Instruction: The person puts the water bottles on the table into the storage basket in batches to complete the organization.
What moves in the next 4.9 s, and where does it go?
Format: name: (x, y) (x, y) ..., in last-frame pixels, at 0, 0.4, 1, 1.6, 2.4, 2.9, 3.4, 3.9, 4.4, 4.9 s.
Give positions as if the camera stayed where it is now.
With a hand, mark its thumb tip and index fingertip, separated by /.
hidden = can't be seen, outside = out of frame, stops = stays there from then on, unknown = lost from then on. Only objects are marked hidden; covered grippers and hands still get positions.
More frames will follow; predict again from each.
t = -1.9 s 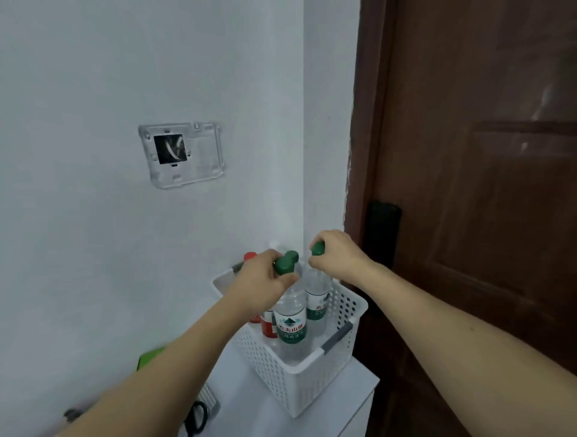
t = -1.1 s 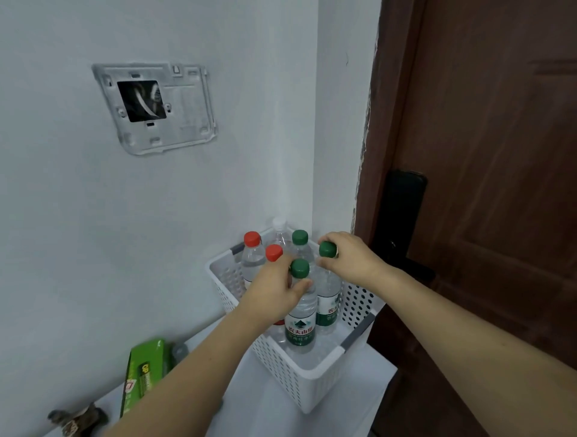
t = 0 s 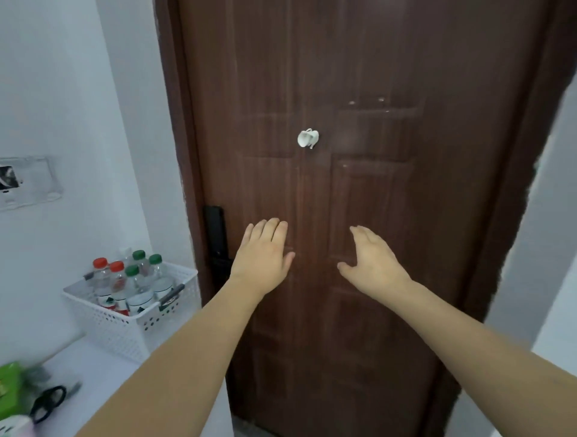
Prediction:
left hand: (293, 249)/(284, 220) (404, 281)/(389, 243) outside unknown
right hand: (338, 259)/(353, 221) (491, 305)/(510, 257) outside unknown

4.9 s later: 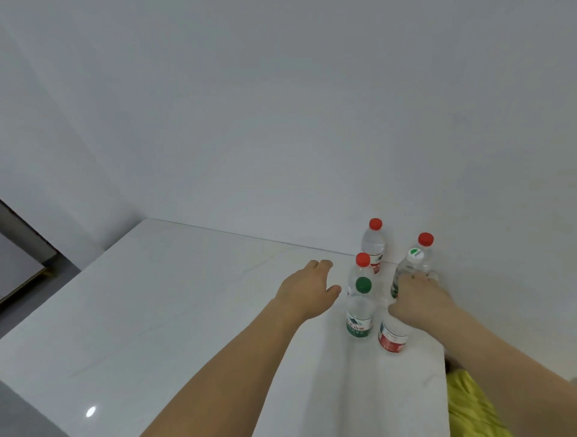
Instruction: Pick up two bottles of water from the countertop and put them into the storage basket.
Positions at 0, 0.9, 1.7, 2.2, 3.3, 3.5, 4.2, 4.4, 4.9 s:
green-capped water bottle: (361, 310) (347, 282) (193, 270) (116, 256) (6, 245) outside outside outside outside
red-capped water bottle with red label: (395, 328) (389, 316) (212, 293) (91, 278) outside outside outside outside outside
left hand: (337, 282)/(328, 259) (348, 243)/(336, 244) (166, 234)/(159, 235) (62, 220)/(64, 219) outside outside outside outside outside
right hand: (393, 302)/(399, 284) (374, 287)/(386, 277) (199, 253)/(210, 243) (80, 237)/(94, 229) outside outside outside outside outside

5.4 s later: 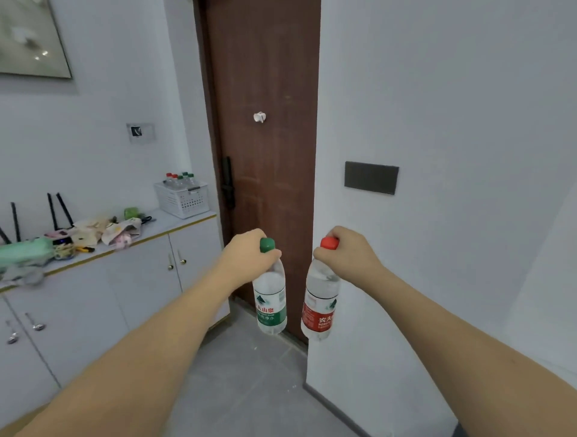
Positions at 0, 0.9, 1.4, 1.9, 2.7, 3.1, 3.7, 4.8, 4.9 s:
green-capped water bottle: (270, 291) (167, 214) (156, 190) (156, 166) (181, 177) (187, 183) stops
red-capped water bottle with red label: (321, 293) (200, 214) (185, 192) (178, 166) (197, 180) (198, 187) (200, 187) hidden hidden
left hand: (280, 250)/(269, 251) (174, 192)/(167, 193) (160, 174)/(154, 175) (155, 153)/(151, 154) (183, 169)/(179, 170) (190, 180)/(187, 180) (192, 186)/(188, 182) (196, 171)/(197, 162) (201, 170)/(202, 160)
right hand: (315, 250)/(323, 247) (196, 190)/(201, 189) (179, 174)/(184, 173) (178, 152)/(181, 152) (193, 170)/(196, 169) (194, 181)/(196, 179) (195, 180)/(198, 180) (211, 166)/(217, 156) (217, 165)/(224, 155)

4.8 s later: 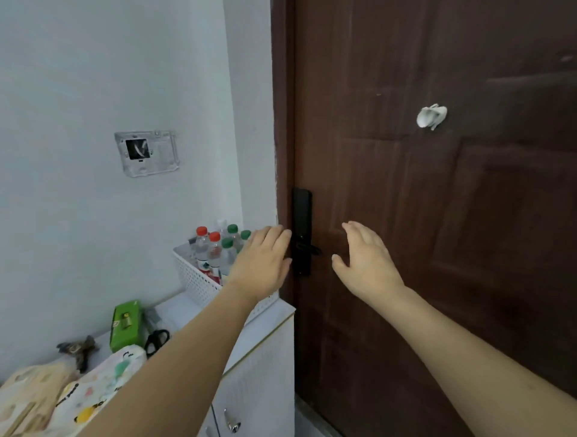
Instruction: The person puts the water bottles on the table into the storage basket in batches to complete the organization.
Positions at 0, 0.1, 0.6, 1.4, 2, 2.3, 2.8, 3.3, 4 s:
left hand: (287, 259)/(285, 233) (306, 263)/(306, 232) (544, 369)/(526, 311) unknown
right hand: (335, 252)/(346, 220) (363, 259)/(375, 225) outside unknown

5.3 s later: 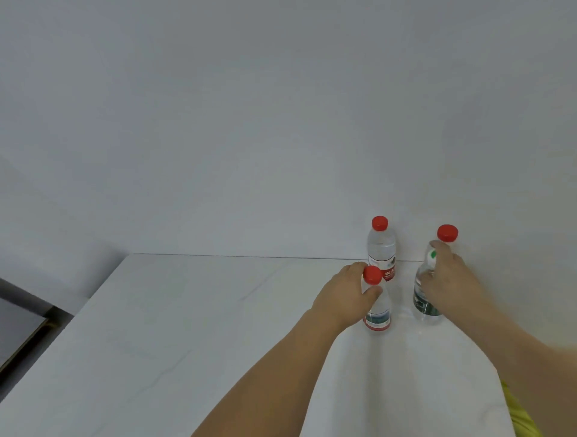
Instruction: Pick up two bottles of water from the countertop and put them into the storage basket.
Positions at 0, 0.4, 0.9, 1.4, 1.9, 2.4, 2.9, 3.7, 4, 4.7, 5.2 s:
red-capped water bottle with blue picture label: (377, 302) (372, 304) (236, 283) outside outside outside outside outside outside outside outside
white-capped water bottle with green label: (426, 290) (424, 293) (273, 295) outside outside outside outside outside outside outside outside
left hand: (379, 283)/(369, 266) (373, 287)/(368, 275) (209, 262)/(202, 248) outside outside outside outside outside outside outside outside
right hand: (426, 273)/(429, 249) (409, 273)/(422, 263) (283, 243)/(295, 230) (16, 273)/(41, 257) outside outside outside outside outside outside outside

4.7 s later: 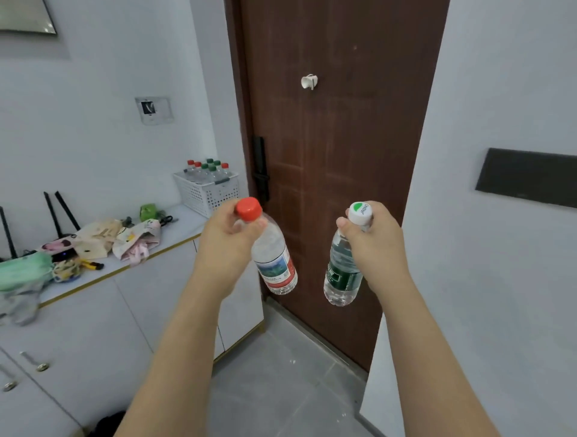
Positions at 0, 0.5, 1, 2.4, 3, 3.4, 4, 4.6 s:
red-capped water bottle with blue picture label: (270, 250) (182, 170) (165, 133) (177, 164) (179, 168) stops
white-capped water bottle with green label: (345, 259) (240, 187) (206, 145) (189, 174) (189, 178) stops
left hand: (263, 217)/(260, 204) (188, 161)/(183, 151) (163, 125)/(159, 119) (181, 162)/(181, 160) (184, 170)/(183, 165) (182, 171)/(182, 166) (183, 155)/(181, 150) (246, 150)/(246, 139)
right hand: (340, 216)/(353, 205) (238, 159)/(246, 154) (204, 127)/(209, 122) (184, 167)/(186, 164) (183, 170)/(189, 168) (182, 170)/(187, 168) (191, 156)/(195, 151) (265, 157)/(273, 143)

